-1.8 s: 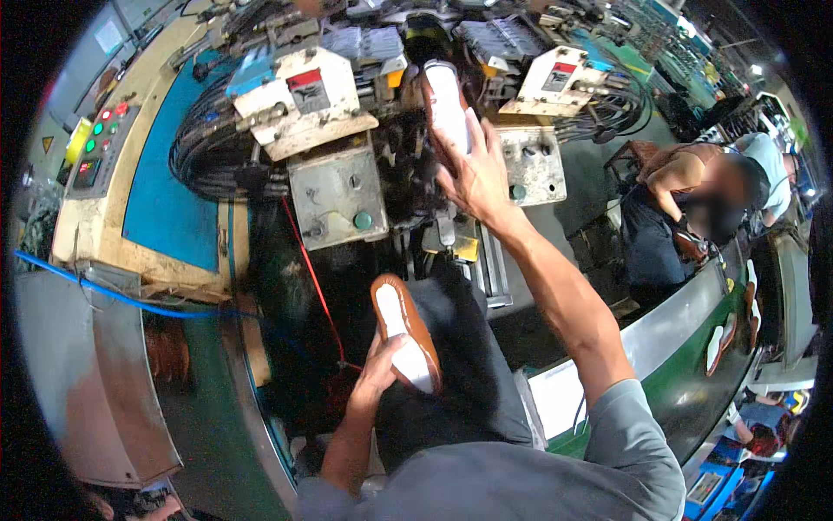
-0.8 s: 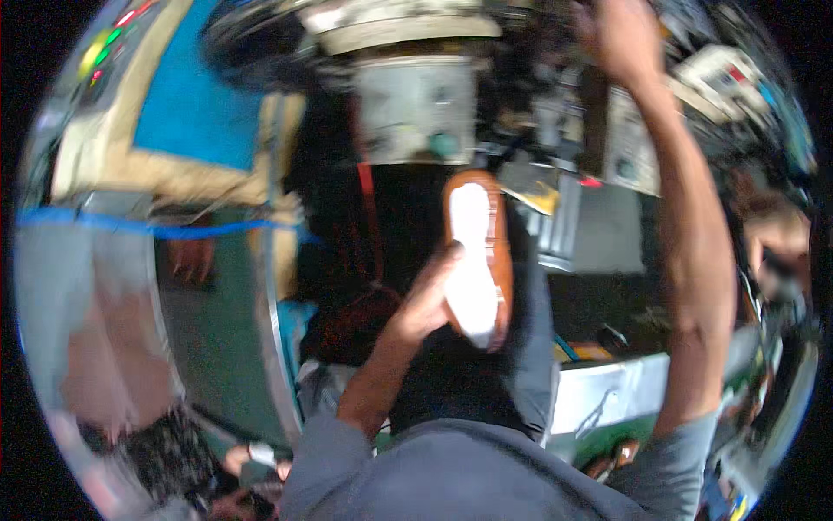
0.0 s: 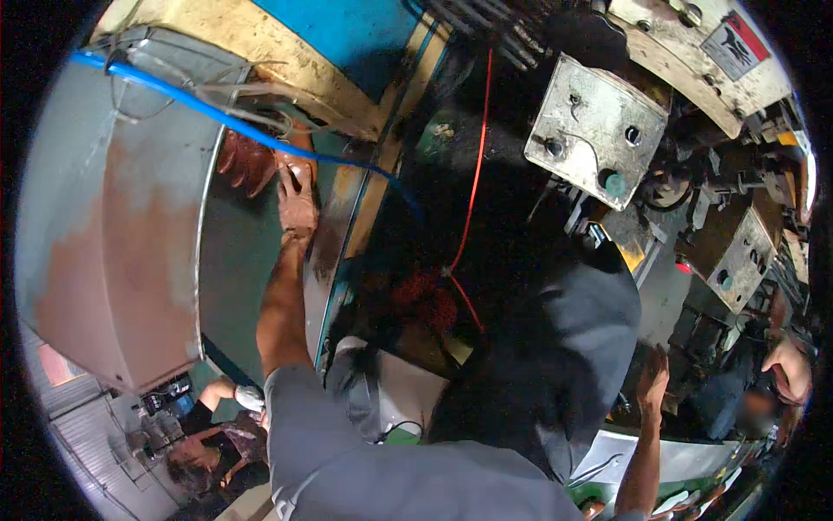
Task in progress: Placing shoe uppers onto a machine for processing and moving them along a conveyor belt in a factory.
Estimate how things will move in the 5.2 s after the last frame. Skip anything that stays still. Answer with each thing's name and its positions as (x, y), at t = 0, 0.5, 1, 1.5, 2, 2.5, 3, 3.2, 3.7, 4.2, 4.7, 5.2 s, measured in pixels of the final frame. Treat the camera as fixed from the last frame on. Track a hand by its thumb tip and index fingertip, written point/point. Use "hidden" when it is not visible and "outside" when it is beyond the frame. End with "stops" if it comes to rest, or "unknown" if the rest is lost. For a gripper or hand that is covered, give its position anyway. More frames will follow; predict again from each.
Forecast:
brown leather shoe with white insole: (298, 154) (279, 160) stops
brown leather shoe with white insole: (797, 163) (797, 163) (797, 163) (797, 163) (797, 163) (797, 163) (797, 163) (797, 163) (797, 163) (797, 163) (766, 252) (584, 358)
brown leather shoe with white insole: hidden hidden hidden (536, 514) (540, 506) (621, 461) (537, 393) (542, 382) (543, 373) (641, 397) (797, 305) (782, 225)
left hand: (304, 198)/(303, 163) (299, 210)/(293, 198) (479, 285)/(497, 281) (575, 321)/(581, 323) (582, 334)/(588, 335) (645, 435)/(676, 409) (543, 327)/(545, 314) (534, 319)/(536, 304) (531, 303)/(532, 292) (664, 261)/(660, 229) (763, 229)/(755, 204) (537, 301)/(566, 297)
right hand: (651, 364)/(656, 349) (635, 384)/(638, 374) (623, 447)/(631, 437) outside (549, 503)/(548, 508) (636, 473)/(627, 441) (521, 439)/(551, 403) (524, 430)/(528, 407) (526, 428)/(529, 410) (592, 437)/(623, 419) (749, 343)/(787, 318) (742, 254)/(773, 225)

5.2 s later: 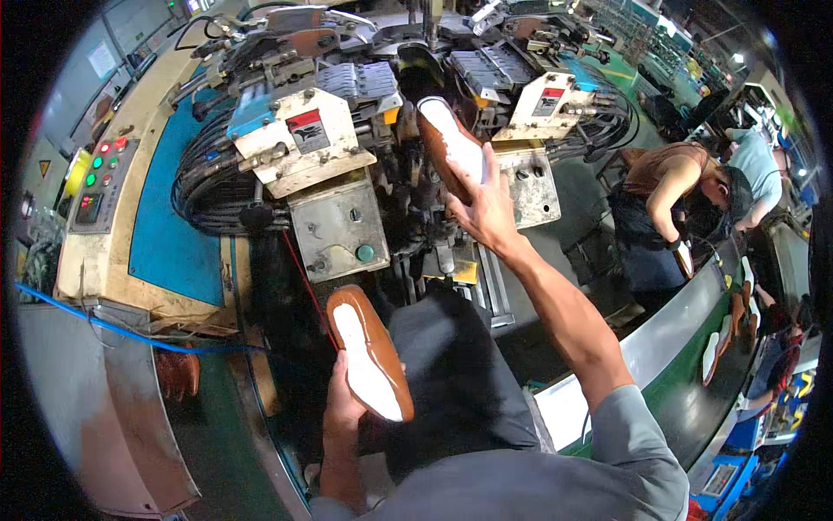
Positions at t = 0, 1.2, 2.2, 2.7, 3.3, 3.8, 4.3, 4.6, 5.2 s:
brown leather shoe with white insole: (368, 354) (411, 286) (244, 434) (215, 429) (207, 448) stops
brown leather shoe with white insole: (454, 150) (424, 137) (434, 100) stops
brown leather shoe with white insole: (633, 448) (633, 448) (633, 448) (633, 448) (633, 448) (633, 448) (620, 462) (612, 463) (547, 392)
left hand: (340, 350)/(373, 337) (399, 316)/(404, 299) (255, 429)/(229, 415) (228, 456)/(213, 434) (257, 439)/(243, 430) (427, 359)/(433, 350) (450, 357)/(451, 355) (458, 359)/(463, 354) (509, 341)/(505, 310)
right hand: (450, 201)/(447, 161) (418, 122)/(418, 82) (409, 350)/(404, 338) (452, 334)/(450, 333) (584, 348)/(582, 345) (612, 452)/(624, 447) (600, 483)/(618, 482) (583, 475)/(604, 479) (530, 398)/(535, 375)

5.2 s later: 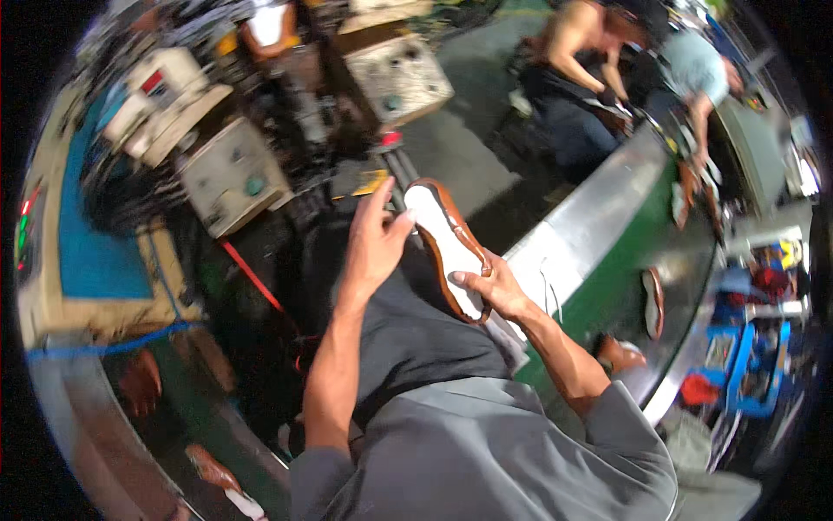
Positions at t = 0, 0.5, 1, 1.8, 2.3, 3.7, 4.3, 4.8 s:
brown leather shoe with white insole: (269, 26) (269, 26) (269, 26) (269, 26) (269, 26) (306, 258) (296, 213) (268, 224)
brown leather shoe with white insole: (449, 250) (384, 258) (378, 277) (330, 285) (324, 278) (283, 64) (272, 43) (276, 42)
left hand: (404, 216)/(390, 184) (380, 315)/(341, 242) (391, 298)/(374, 247) (298, 251)/(281, 231) (281, 257)/(280, 253) (301, 269)/(294, 249) (306, 253)/(282, 226) (275, 256)/(267, 232)
right hand: (457, 277)/(459, 253) (384, 275)/(392, 210) (388, 289)/(389, 230) (354, 316)/(350, 253) (371, 321)/(333, 300) (286, 120)/(274, 74) (260, 55)/(257, 22) (258, 37)/(250, 9)

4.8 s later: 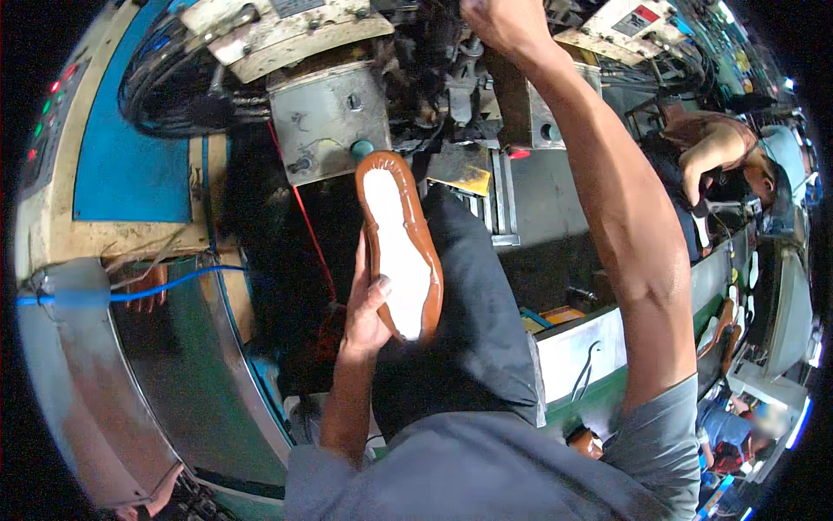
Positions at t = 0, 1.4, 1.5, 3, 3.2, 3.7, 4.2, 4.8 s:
brown leather shoe with white insole: (400, 247) (168, 362) stops
brown leather shoe with white insole: (488, 8) (508, 78) stops
brown leather shoe with white insole: (584, 443) hidden hidden (564, 442) (555, 441) (571, 406) (547, 401) (522, 394)
left hand: (390, 284)/(375, 226) (210, 368)/(199, 358) (211, 366)/(204, 358) (430, 250)/(433, 245) (443, 258)/(451, 252) (532, 256)/(545, 248) (476, 355)/(484, 301) (501, 395)/(527, 353)
right hand: outside (468, 258)/(464, 254) (469, 258)/(465, 253) (545, 445)/(565, 445) (548, 439)/(561, 437) (532, 369)/(544, 332) (494, 354)/(533, 292) (476, 345)/(525, 307)

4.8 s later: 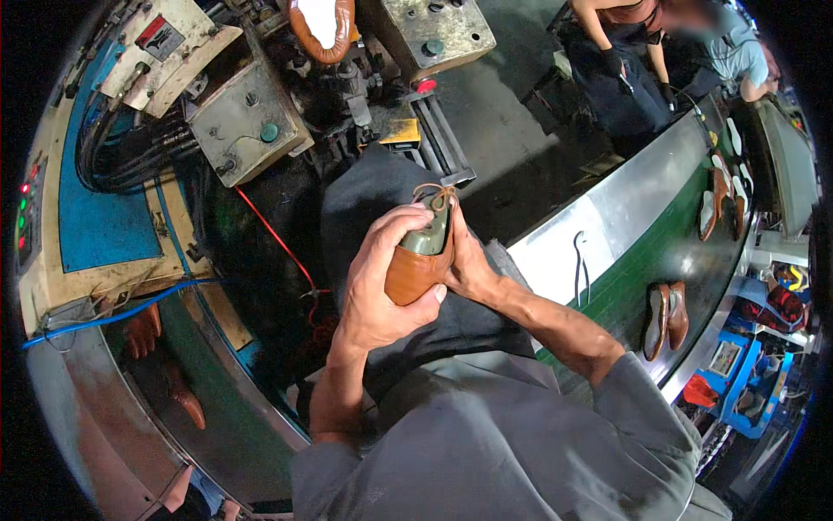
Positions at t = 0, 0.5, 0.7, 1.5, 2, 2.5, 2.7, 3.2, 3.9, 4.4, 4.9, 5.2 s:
brown leather shoe with white insole: (321, 25) (321, 25) (321, 25) (321, 25) (312, 2) (237, 119) (268, 188) (296, 177) (298, 157) (237, 307) (209, 362) (178, 405)
brown leather shoe with white insole: (422, 254) (370, 214) (349, 237) (347, 228) (441, 82) outside outside outside outside outside stops
left hand: (436, 285)/(425, 216) (353, 229)/(323, 164) (316, 205)/(311, 192) (303, 205)/(304, 196) (296, 3)/(298, 4) (217, 168)/(240, 122) (255, 215)/(275, 178) (290, 214)/(283, 176) (303, 191)/(279, 165) (232, 313)/(216, 315) (238, 390)/(216, 372) (217, 432)/(202, 430)
right hand: (430, 265)/(452, 199) (413, 259)/(410, 181) (391, 294)/(366, 226) (393, 287)/(353, 257) (453, 160)/(444, 106) (329, 31)/outside (314, 43)/(304, 1) (295, 32)/outside outside (434, 129)/(417, 109) (476, 173)/(472, 174) (453, 175)/(450, 172)

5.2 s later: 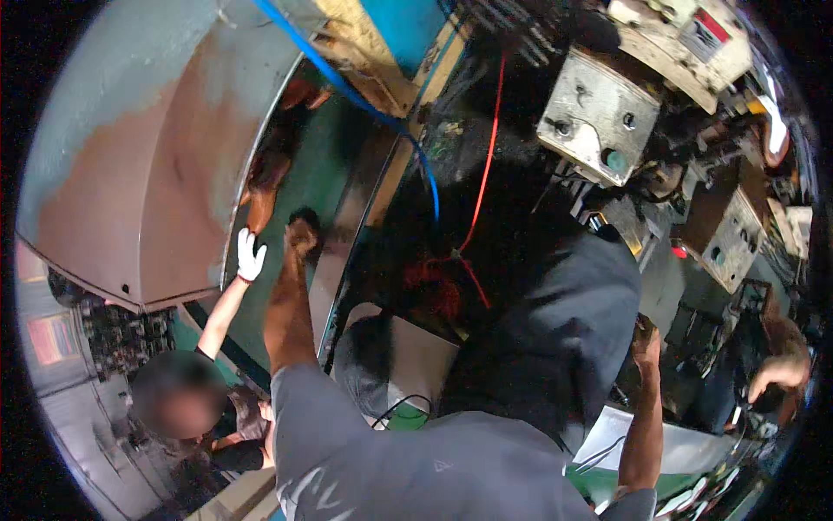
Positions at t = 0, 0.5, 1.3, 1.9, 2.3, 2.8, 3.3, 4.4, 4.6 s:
brown leather shoe with white insole: (774, 133) (774, 133) (774, 133) (774, 133) (774, 133) (774, 133) (774, 133) (753, 176) (768, 195)
brown leather shoe with white insole: outside outside outside hidden (624, 435) (601, 418) (617, 394) hidden hidden
left hand: (269, 240)/(260, 226) (490, 187)/(501, 179) (596, 274)/(603, 272) (660, 416)/(685, 400) (624, 304)/(632, 289) (579, 289)/(585, 279) (570, 263)/(576, 257) (755, 158)/(749, 144) (743, 177)/(741, 139)
right hand: (639, 329)/(638, 322) (618, 451)/(621, 447) (552, 513)/outside (615, 470)/(635, 462) (578, 389)/(613, 349) (563, 370)/(576, 336) (551, 404)/(561, 361) (719, 352)/(753, 318) (748, 262)/(776, 225)

